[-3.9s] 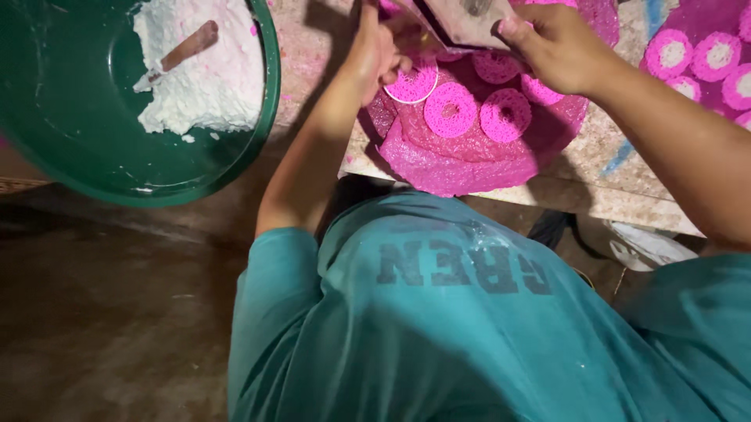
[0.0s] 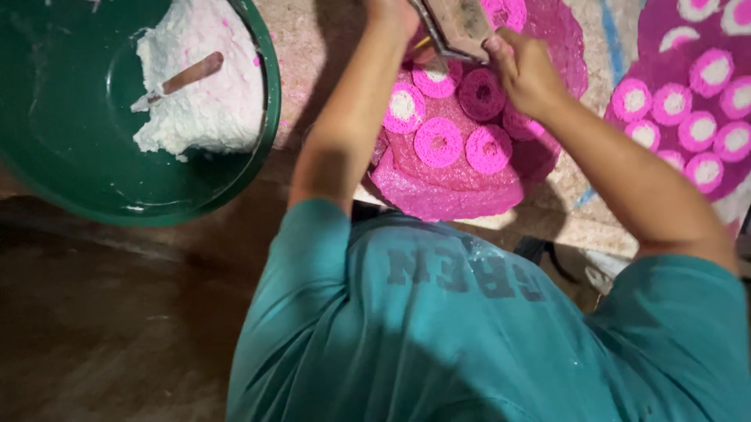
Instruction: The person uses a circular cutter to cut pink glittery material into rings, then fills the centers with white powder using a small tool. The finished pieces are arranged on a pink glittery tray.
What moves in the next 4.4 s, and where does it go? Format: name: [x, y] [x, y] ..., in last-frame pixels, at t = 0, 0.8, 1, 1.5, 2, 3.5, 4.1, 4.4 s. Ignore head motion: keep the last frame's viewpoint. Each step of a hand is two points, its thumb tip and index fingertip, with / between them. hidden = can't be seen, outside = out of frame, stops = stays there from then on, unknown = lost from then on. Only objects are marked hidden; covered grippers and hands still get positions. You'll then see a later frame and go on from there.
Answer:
wooden press body with brass nozzle for white dough: [432, 35] [143, 314] [15, 289] outside outside outside outside outside
wooden press plunger with white piston: [465, 23] [144, 325] [93, 309] outside outside outside outside outside
wooden-handled knife for white dough: [184, 79] [184, 79] [184, 79] [184, 79] [139, 43] [46, 124] outside outside
left hand: outside [68, 185]/[69, 165] outside/[2, 191] outside outside [3, 159]/outside outside outside
right hand: [493, 34]/[495, 59] [154, 288]/[188, 258] [95, 283]/[117, 251] [4, 35]/outside [90, 67]/[76, 57] outside outside outside

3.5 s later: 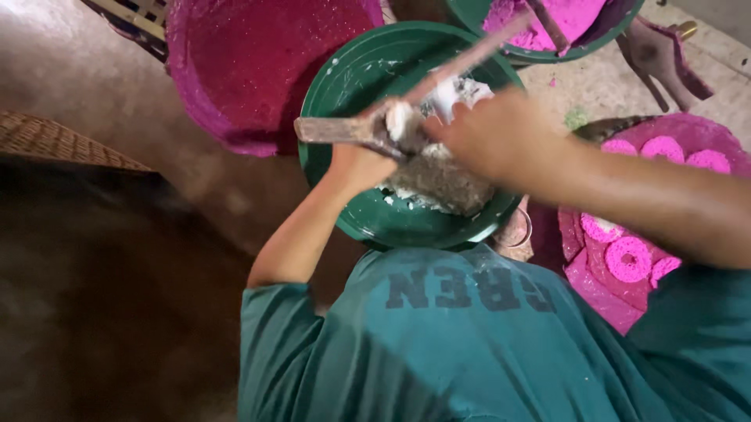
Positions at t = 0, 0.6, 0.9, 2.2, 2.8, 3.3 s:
wooden press body with brass nozzle for white dough: [385, 127] [373, 136] [369, 127] [329, 92] [295, 43] [491, 171]
wooden press plunger with white piston: [453, 76] [441, 70] [434, 55] [364, 10] [492, 61] [654, 126]
wooden-handled knife for white dough: [428, 127] [417, 140] [415, 117] [410, 126] [427, 136] [457, 116]
left hand: [416, 147]/[409, 108] [402, 150]/[393, 108] [395, 137]/[386, 99] [358, 71]/[332, 32] [330, 49]/[301, 16] [496, 199]/[516, 167]
right hand: [459, 136]/[454, 124] [460, 157]/[456, 143] [469, 142]/[469, 124] [433, 151]/[420, 116] [457, 155]/[438, 127] [687, 133]/[682, 50]

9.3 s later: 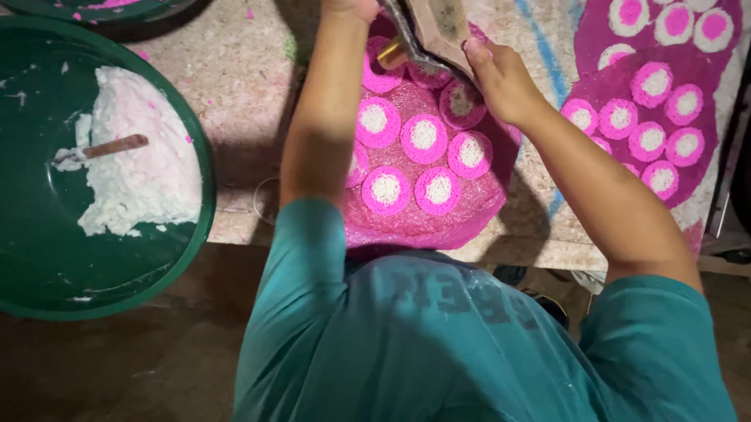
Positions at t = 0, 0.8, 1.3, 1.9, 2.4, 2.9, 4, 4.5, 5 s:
wooden press body with brass nozzle for white dough: [408, 42] [332, 33] [310, 45] [266, 5] [190, 57] [224, 81] stops
wooden press plunger with white piston: [442, 26] [363, 12] [335, 21] [281, 35] [216, 65] [246, 94] stops
pink mesh sheet with dough rounds: [422, 135] [422, 135] [422, 135] [422, 135] [422, 135] [422, 135] [371, 137] [375, 136] [387, 143]
right hand: [467, 41]/[473, 73] [389, 28]/[404, 60] [362, 39]/[382, 62] [317, 60]/[349, 19] [226, 65]/[207, 25] [275, 72]/[272, 38] [454, 136]/[465, 135] [473, 136]/[474, 133] [478, 143]/[480, 140]

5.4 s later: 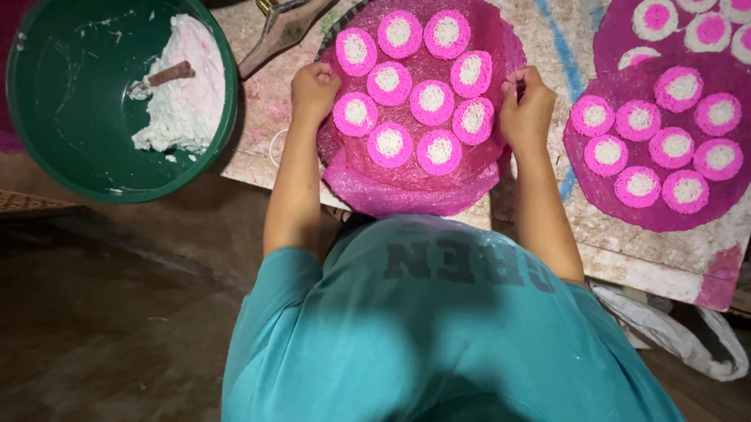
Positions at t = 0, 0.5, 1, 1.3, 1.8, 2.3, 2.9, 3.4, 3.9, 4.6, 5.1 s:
pink mesh sheet with dough rounds: [420, 91] [447, 106] [618, 225] [607, 218] [686, 184] stops
plain pink mesh sheet: [405, 198] [405, 198] [405, 198] [405, 198] [405, 198] [477, 133] [503, 104] [506, 96] [464, 108] [481, 96] [467, 98]
left hand: [339, 72]/[331, 67] [390, 42]/[388, 39] [630, 151]/[631, 144] [631, 164]/[637, 150] [433, 87]/[431, 65] [367, 160]/[354, 141] [414, 41]/outside [353, 15]/[350, 1] [388, 12]/outside [372, 56]/[350, 30] [401, 74]/[384, 23]
right hand: [508, 82]/[513, 80] [560, 96]/[561, 99] [743, 303]/[742, 305] [689, 321]/[704, 321] [605, 204]/[618, 187] [506, 82]/[532, 40] [466, 57]/[467, 49] unknown

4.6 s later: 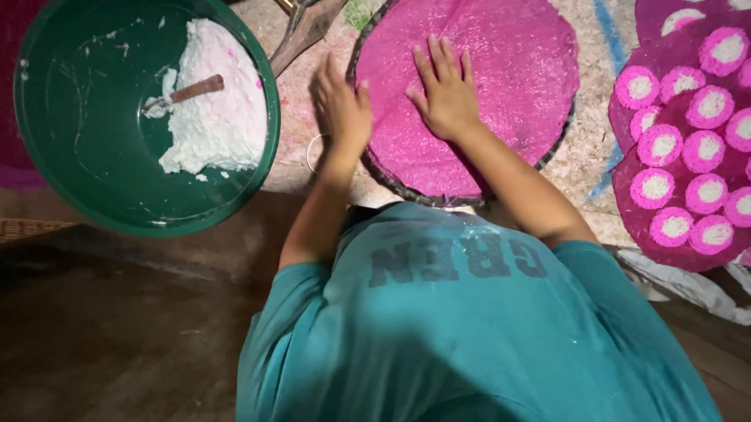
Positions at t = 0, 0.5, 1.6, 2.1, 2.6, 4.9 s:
white circular cutter ring: [324, 154] [324, 154] [324, 154] [245, 179] [258, 148] [258, 148]
plain pink mesh sheet: [469, 96] [437, 106] stops
left hand: [371, 85]/[344, 58] [409, 110]/[388, 56] [311, 131]/[296, 117] [276, 182]/[271, 181] [301, 131]/[291, 100] outside
right hand: [408, 93]/[416, 49] [423, 91]/[426, 57] [557, 25]/outside outside unknown

